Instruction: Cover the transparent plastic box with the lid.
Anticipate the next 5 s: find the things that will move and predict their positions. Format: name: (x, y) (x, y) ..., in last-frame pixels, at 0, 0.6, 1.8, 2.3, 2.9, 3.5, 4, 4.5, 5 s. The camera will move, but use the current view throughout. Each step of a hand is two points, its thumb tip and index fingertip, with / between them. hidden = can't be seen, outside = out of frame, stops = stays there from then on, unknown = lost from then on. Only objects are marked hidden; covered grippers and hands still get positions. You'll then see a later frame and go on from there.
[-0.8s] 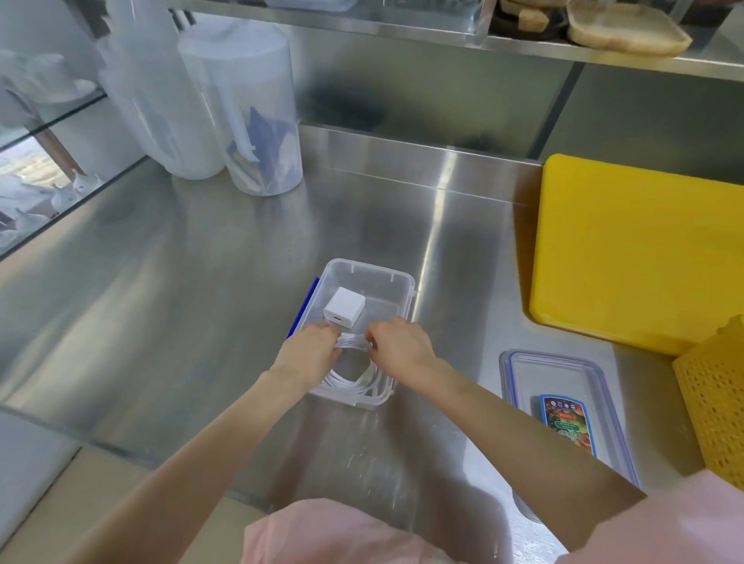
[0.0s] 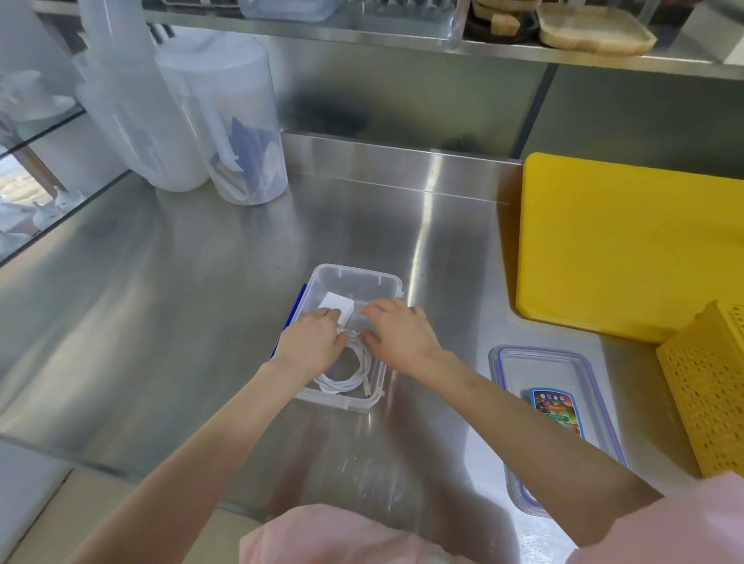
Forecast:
clear blue-rimmed lid with colorful label: (557, 419) (557, 419) (543, 407) (455, 334) (334, 328) (339, 328) (349, 329) stops
left hand: (346, 327)/(339, 314) (479, 346)/(475, 306) (503, 399)/(498, 345) (409, 306)/(407, 277) (291, 304)/(303, 280) (299, 304)/(313, 283) (316, 306)/(306, 288) (309, 301)/(297, 295) (312, 308)/(297, 298)
right hand: (369, 326)/(364, 303) (495, 357)/(509, 316) (565, 395)/(576, 401) (497, 330)/(490, 313) (375, 337)/(374, 316) (379, 338)/(377, 314) (388, 336)/(402, 307) stops

